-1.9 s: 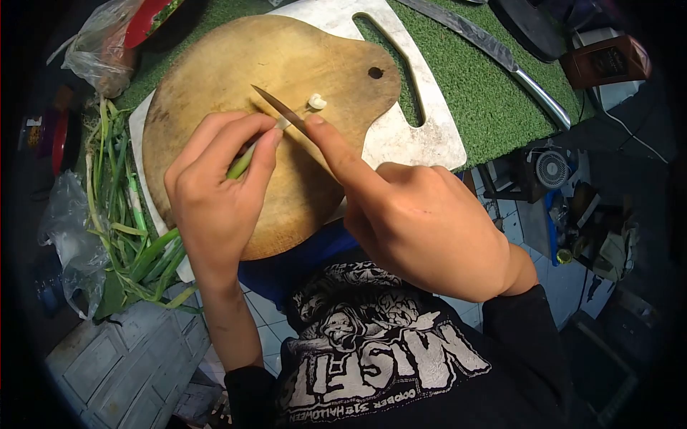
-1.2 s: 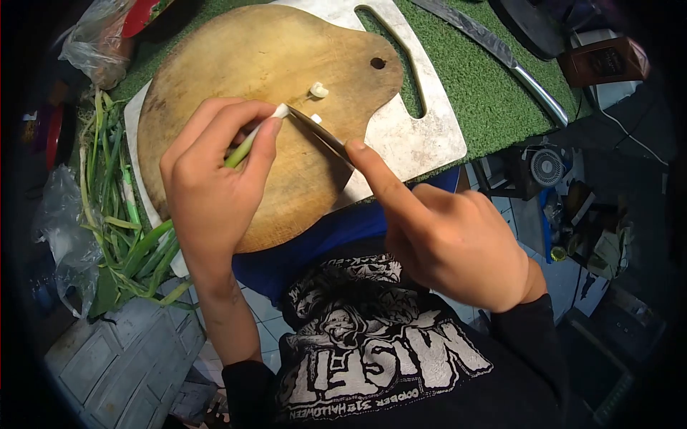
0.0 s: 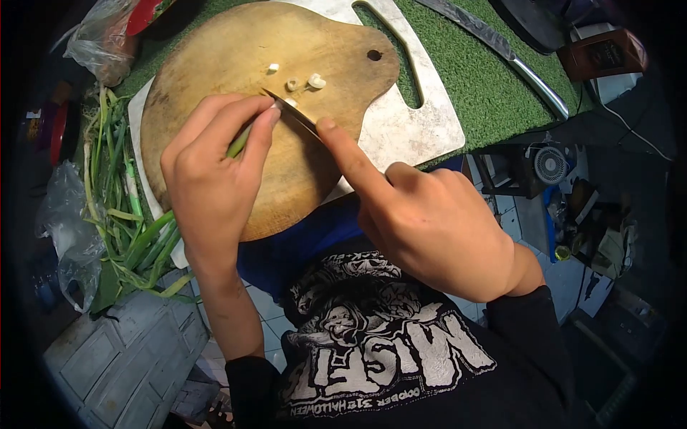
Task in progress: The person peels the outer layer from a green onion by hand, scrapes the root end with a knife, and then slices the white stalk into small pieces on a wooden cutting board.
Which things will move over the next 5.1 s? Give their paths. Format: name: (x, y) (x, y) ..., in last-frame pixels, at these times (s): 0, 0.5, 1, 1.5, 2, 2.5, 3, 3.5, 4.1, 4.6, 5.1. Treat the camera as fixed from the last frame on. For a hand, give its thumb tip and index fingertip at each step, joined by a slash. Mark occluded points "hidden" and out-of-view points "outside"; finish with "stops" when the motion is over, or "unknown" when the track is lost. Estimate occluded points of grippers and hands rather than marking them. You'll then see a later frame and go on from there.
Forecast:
small paring knife: (302, 119) (305, 112) (276, 102) (319, 139) (301, 100) (284, 118) (299, 128) (304, 137) (276, 117) (271, 116) (285, 124)
green onion stalk: (238, 145) (233, 150) (234, 151) (226, 159) stops
left hand: (267, 115)/(260, 104) (262, 122)/(252, 112) (266, 121)/(256, 111) (259, 125)/(249, 116) (257, 126)/(245, 118) (256, 127)/(244, 122) unknown
right hand: (377, 207)/(331, 123) (385, 201)/(339, 115) (351, 189)/(326, 109) (392, 225)/(348, 144) (372, 192)/(337, 109) (366, 202)/(318, 119) (375, 215)/(325, 131) (380, 225)/(329, 136) (354, 210)/(309, 122) (350, 210)/(311, 119) (364, 215)/(321, 125)

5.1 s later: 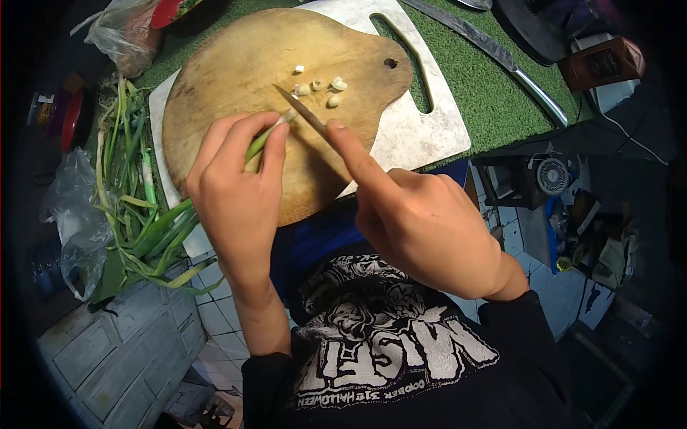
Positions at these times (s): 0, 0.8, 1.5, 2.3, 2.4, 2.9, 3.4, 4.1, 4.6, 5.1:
small paring knife: (311, 119) (314, 133) (294, 119) (315, 119) (304, 123) (282, 118) (314, 126) (277, 127) (316, 149) (295, 140)
green onion stalk: (254, 148) (253, 147) (248, 152) (246, 154) (246, 154) (246, 157) (237, 163) stops
left hand: (276, 129)/(267, 120) (275, 128)/(266, 120) (272, 130)/(263, 123) (268, 136)/(260, 126) (269, 135)/(261, 126) (272, 133)/(263, 126) (262, 141)/(253, 132) stops
right hand: (379, 207)/(345, 122) (382, 216)/(341, 138) (368, 201)/(323, 123) (381, 204)/(340, 125) (377, 204)/(334, 124) (352, 198)/(310, 120) (381, 212)/(343, 132) (344, 224)/(318, 131) (385, 234)/(349, 158) (367, 219)/(325, 141)

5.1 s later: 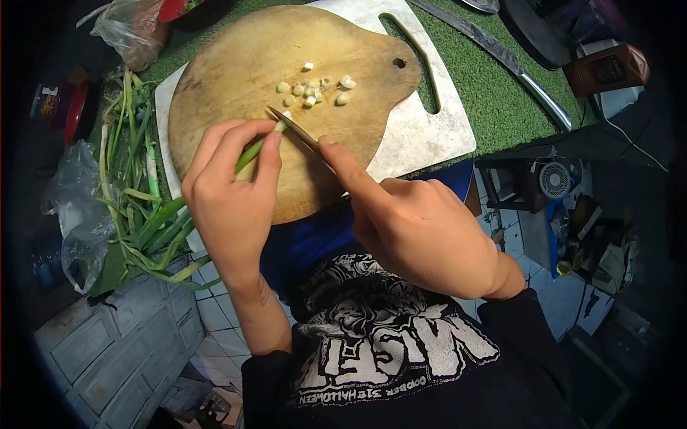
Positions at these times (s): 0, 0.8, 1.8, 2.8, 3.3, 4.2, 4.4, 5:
small paring knife: (304, 136) (290, 130) (300, 128) (298, 149) (285, 135) (305, 134) (276, 141) (261, 126)
green onion stalk: (247, 157) (241, 161) (238, 164) (238, 167) (236, 167) stops
left hand: (270, 138)/(262, 129) (267, 140)/(257, 130) (261, 144)/(251, 135) (261, 145)/(252, 133) (262, 145)/(251, 134) (255, 147)/(247, 136) stops
right hand: (373, 217)/(334, 139) (360, 214)/(320, 135) (363, 215)/(327, 132) (355, 243)/(332, 153) (344, 229)/(322, 141) (364, 223)/(328, 143) (341, 227)/(308, 145) (321, 216)/(304, 127)

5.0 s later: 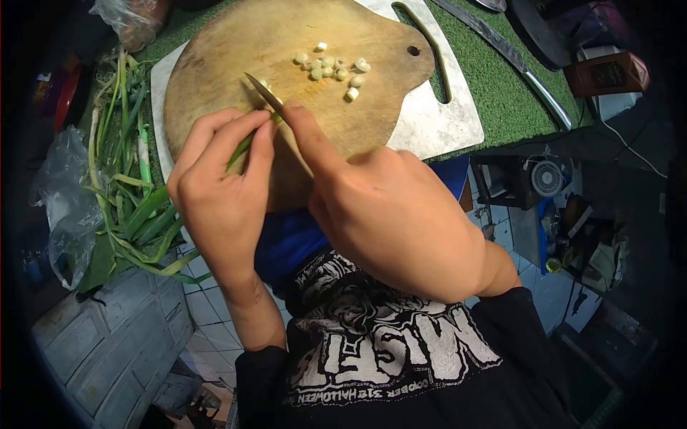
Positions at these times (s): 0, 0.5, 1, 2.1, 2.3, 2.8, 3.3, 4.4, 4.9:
small paring knife: (273, 102) (319, 154) (286, 124) (318, 130) (303, 119) (287, 107) (327, 150) (280, 108) (325, 155)
green onion stalk: (238, 152) (242, 157) (236, 153) (240, 155) (251, 153) (252, 152) (249, 156) (240, 156) (240, 156)
right hand: (333, 202)/(318, 106) (385, 242)/(349, 163) (353, 223)/(325, 127) (382, 224)/(348, 143) (375, 211)/(337, 127) (353, 211)/(329, 113) (394, 235)/(355, 158) (349, 210)/(327, 109) (397, 239)/(357, 163)

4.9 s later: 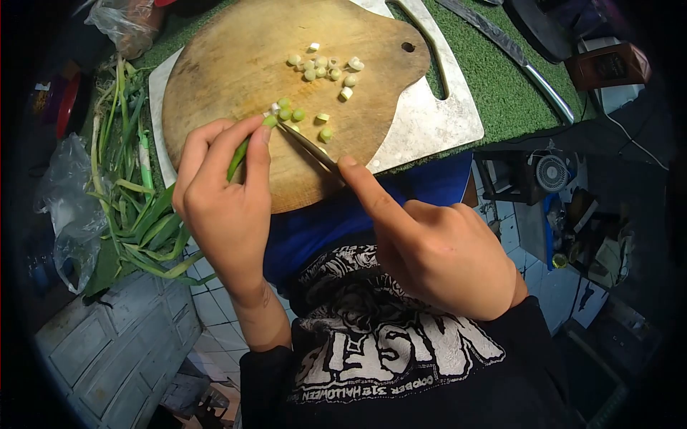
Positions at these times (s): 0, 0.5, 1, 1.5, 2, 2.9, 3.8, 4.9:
small paring knife: (320, 156) (286, 126) (264, 111) (318, 160) (291, 130) (310, 161) (258, 115) (256, 123)
green onion stalk: (236, 160) (234, 160) (235, 162) (234, 167) (230, 162) (232, 170) stops
left hand: (260, 132)/(250, 121) (259, 135)/(246, 123) (259, 134)/(249, 123) (256, 139)/(247, 127) (253, 137)/(243, 127) (249, 141)/(240, 129) (252, 144)/(243, 133) (252, 147)/(242, 137)
right hand: (395, 239)/(352, 163) (360, 212)/(319, 129) (336, 202)/(316, 116) (393, 238)/(347, 165) (372, 213)/(325, 131) (383, 247)/(338, 168) (337, 207)/(307, 115) (338, 214)/(299, 125)

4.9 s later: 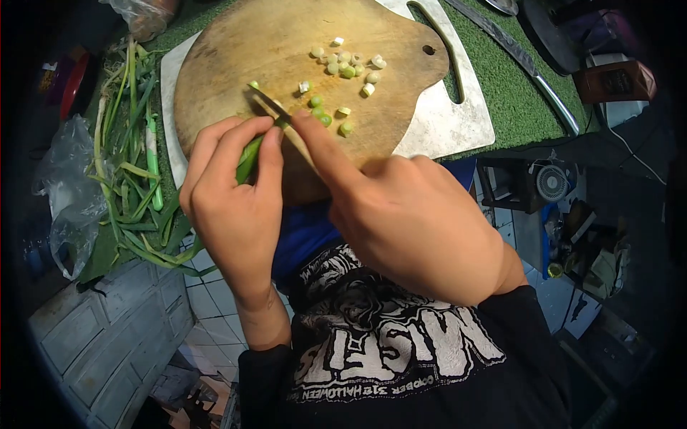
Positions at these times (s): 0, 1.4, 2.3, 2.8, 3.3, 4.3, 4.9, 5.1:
small paring knife: (279, 110) (283, 122) (319, 134) (328, 105) (303, 100) (337, 149) (304, 115) (299, 116)
green onion stalk: (247, 162) (245, 163) (240, 165) (237, 161) (256, 151) (247, 159) stops
green onion slices: (318, 112) (318, 112) (315, 109) (332, 94) (346, 92) stops
left hand: (271, 135)/(261, 124) (268, 136)/(258, 125) (262, 143)/(254, 129) (259, 137)/(246, 127) (282, 126)/(271, 115) (276, 130)/(266, 118) stops
right hand: (355, 208)/(323, 116) (359, 216)/(313, 126) (392, 218)/(346, 143) (389, 189)/(353, 111) (377, 190)/(338, 102) (407, 230)/(368, 155) (380, 198)/(341, 114) (371, 199)/(331, 118)

